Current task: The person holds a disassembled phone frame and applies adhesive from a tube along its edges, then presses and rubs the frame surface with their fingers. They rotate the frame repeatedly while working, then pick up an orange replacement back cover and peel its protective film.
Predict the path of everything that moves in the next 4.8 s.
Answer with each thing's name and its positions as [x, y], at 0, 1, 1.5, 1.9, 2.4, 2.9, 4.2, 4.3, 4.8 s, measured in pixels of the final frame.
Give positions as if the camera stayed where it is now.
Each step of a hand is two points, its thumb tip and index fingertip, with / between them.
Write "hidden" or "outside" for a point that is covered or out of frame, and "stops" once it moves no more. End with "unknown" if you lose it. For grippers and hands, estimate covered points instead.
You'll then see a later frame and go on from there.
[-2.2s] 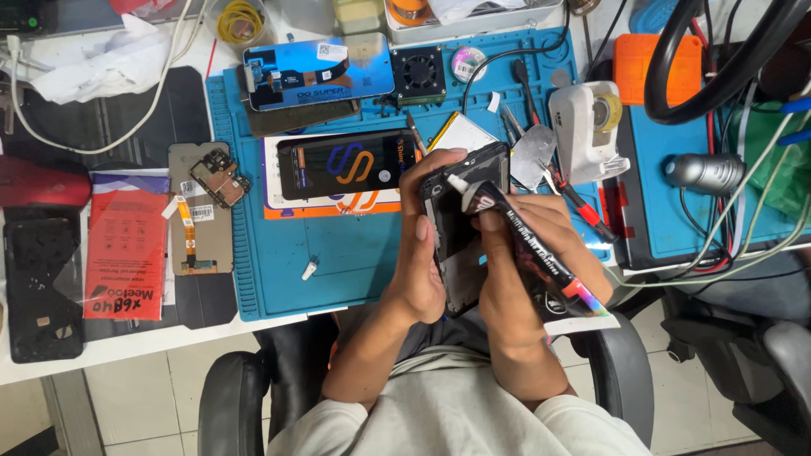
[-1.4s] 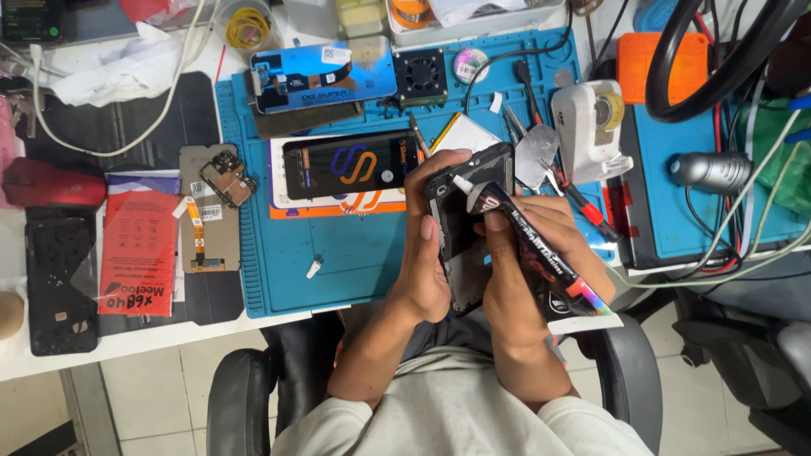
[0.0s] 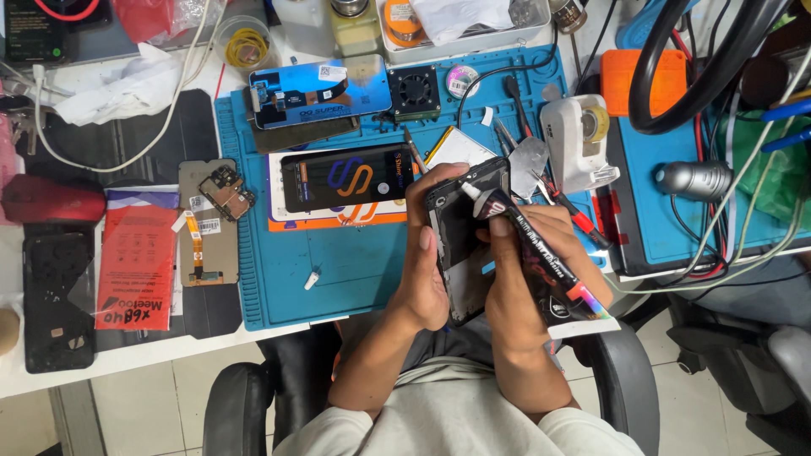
disassembled phone frame: [466, 241] [275, 308] [409, 276] [406, 270] [406, 261] stops
black adhesive tube: [539, 256] [727, 258] [681, 219] [633, 190] [564, 166] [539, 165] [541, 186] [543, 186] [554, 154]
phone screen with beige back and orange flex cable: [208, 225] [208, 225] [208, 225] [208, 225] [208, 225] [222, 220] [179, 257] [229, 255] [165, 217]
small copper-shielded circuit board: [227, 194] [227, 194] [227, 194] [227, 194] [227, 194] [241, 193] [246, 178] stops
left hand: [424, 229]/[454, 170] [332, 308]/[214, 285] [429, 292]/[369, 216] [404, 300]/[363, 240] [271, 224]/[171, 182] [258, 236]/[170, 174] [160, 240]/[357, 144] [221, 236]/[383, 158] [194, 196]/[124, 187]
right hand: [492, 220]/[510, 220] [712, 239]/[699, 207] [639, 197]/[652, 178] [601, 173]/[600, 145] [526, 159]/[531, 154] [491, 160]/[499, 153] [496, 176]/[501, 164] [496, 176]/[502, 168] [542, 169]/[517, 165]

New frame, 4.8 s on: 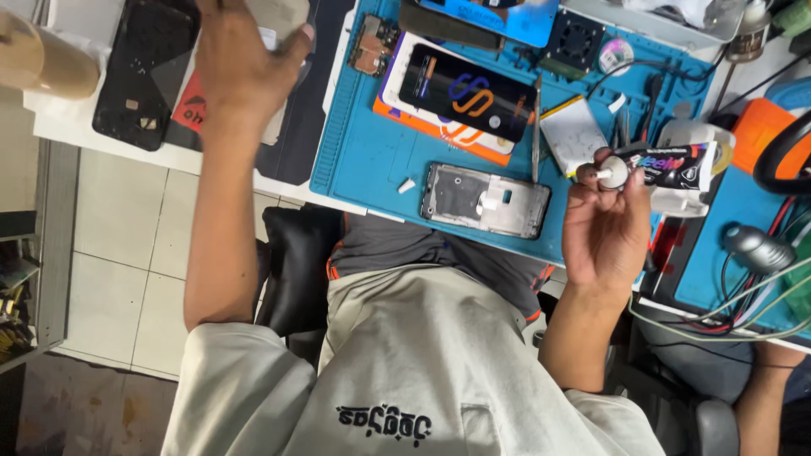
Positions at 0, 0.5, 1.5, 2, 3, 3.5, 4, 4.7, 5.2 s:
black adhesive tube: [664, 168] [647, 195] [685, 193] [693, 185] [664, 215] [637, 186] [679, 108] [636, 84] [636, 84]
small white tube cap: [405, 185] [405, 185] [564, 252] [573, 246] [559, 189] [539, 160] hidden hidden hidden
phone screen with beige back and orange flex cable: [276, 44] [270, 74] stops
left hand: [303, 37]/outside [360, 93]/[315, 55] [562, 245]/[581, 227] [569, 244]/[591, 217] [540, 205]/[554, 171] [527, 171]/[525, 144] [445, 232]/[451, 165] [422, 231]/[438, 130] [442, 244]/[465, 144]
right hand: [643, 177]/[622, 161] [624, 209]/[598, 194] [650, 219]/[602, 208] [657, 219]/[608, 205] [595, 202]/[605, 192] [565, 174]/[577, 172] [632, 125]/[704, 95] [599, 158]/[641, 99] [504, 253]/[550, 166]

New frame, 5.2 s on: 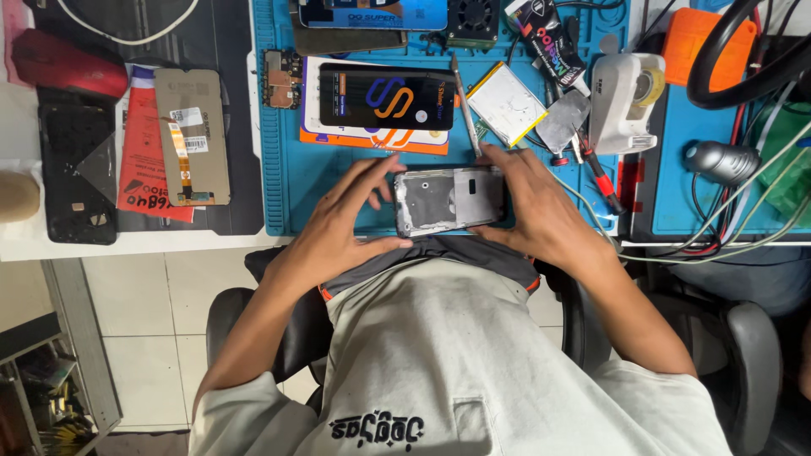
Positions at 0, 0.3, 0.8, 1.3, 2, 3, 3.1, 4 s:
disassembled phone frame: [450, 200] [446, 177] [474, 249] [462, 265] [459, 260] [435, 256] [433, 254] [403, 228]
left hand: [408, 249]/[394, 149] [392, 207]/[405, 93] [409, 121]/[544, 133] [424, 134]/[533, 151] [419, 120]/[537, 143] [407, 152]/[440, 120] [405, 134]/[473, 145] [361, 119]/[418, 122]
right hand: [474, 237]/[488, 142] [443, 258]/[544, 150] [586, 292]/[615, 159] [547, 278]/[554, 157] [536, 275]/[570, 155] [523, 265]/[532, 151] [530, 264]/[534, 151] [502, 250]/[492, 130]

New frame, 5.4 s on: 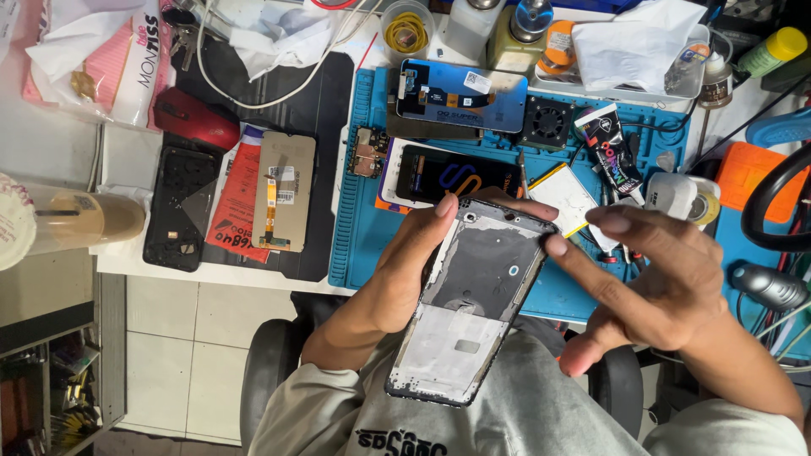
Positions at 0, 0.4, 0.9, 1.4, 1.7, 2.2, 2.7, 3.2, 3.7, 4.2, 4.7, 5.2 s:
disassembled phone frame: [469, 301] [472, 298] [473, 288] [474, 284] [476, 280] [474, 271] [472, 268] [468, 261] [469, 258] [468, 255] [465, 252] [460, 252]
left hand: [448, 188]/[540, 215] [449, 187]/[535, 215] [440, 181]/[529, 202] [439, 175]/[530, 197] [441, 172]/[533, 189] [436, 167]/[529, 175] [431, 162]/[524, 167] [424, 153]/[514, 167] [430, 155]/[517, 168] [430, 152]/[516, 166] [424, 151]/[514, 162] [419, 153]/[507, 162]
right hand: [547, 367]/[559, 243] [577, 382]/[571, 242] [554, 398]/[547, 268] [541, 380]/[543, 264] [550, 362]/[548, 238] [568, 397]/[549, 269] [543, 378]/[530, 267] [531, 340]/[525, 240] [532, 295]/[540, 205] [543, 324]/[545, 221] [537, 357]/[522, 264] [521, 320]/[516, 227]

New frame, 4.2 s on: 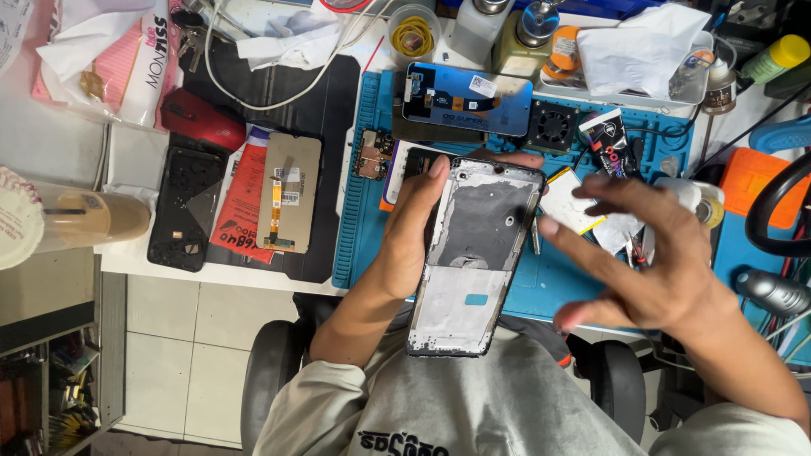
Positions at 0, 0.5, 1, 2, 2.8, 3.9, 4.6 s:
disassembled phone frame: [474, 257] [470, 255] [466, 254] [463, 247] [462, 245] [447, 233] [444, 228]
left hand: [437, 154]/[522, 169] [431, 153]/[520, 166] [426, 155]/[513, 165] [419, 147]/[509, 157] [414, 145]/[503, 150] [391, 131]/[483, 135] [382, 125]/[476, 124]
right hand: [548, 327]/[551, 224] [542, 360]/[527, 267] [525, 323]/[521, 229] [567, 375]/[526, 262] [535, 337]/[519, 231] [510, 370]/[491, 280] [512, 369]/[494, 279]

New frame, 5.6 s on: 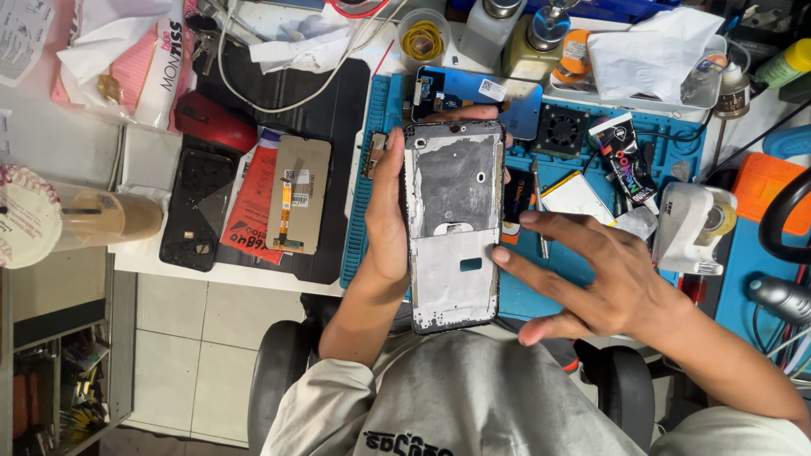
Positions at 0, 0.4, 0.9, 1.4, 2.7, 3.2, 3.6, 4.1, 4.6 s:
left hand: [391, 125]/[483, 119] [383, 123]/[478, 117] [378, 125]/[474, 116] [386, 124]/[478, 114] [376, 121]/[470, 107] [376, 118]/[469, 104] [386, 121]/[478, 110] [384, 121]/[476, 111] [377, 119]/[472, 108]
right hand: [515, 344]/[504, 252] [516, 367]/[506, 276] [511, 357]/[502, 265] [515, 346]/[511, 260] [520, 359]/[513, 267] [532, 388]/[519, 298] [513, 343]/[509, 254] [524, 359]/[521, 269] [528, 371]/[521, 288]

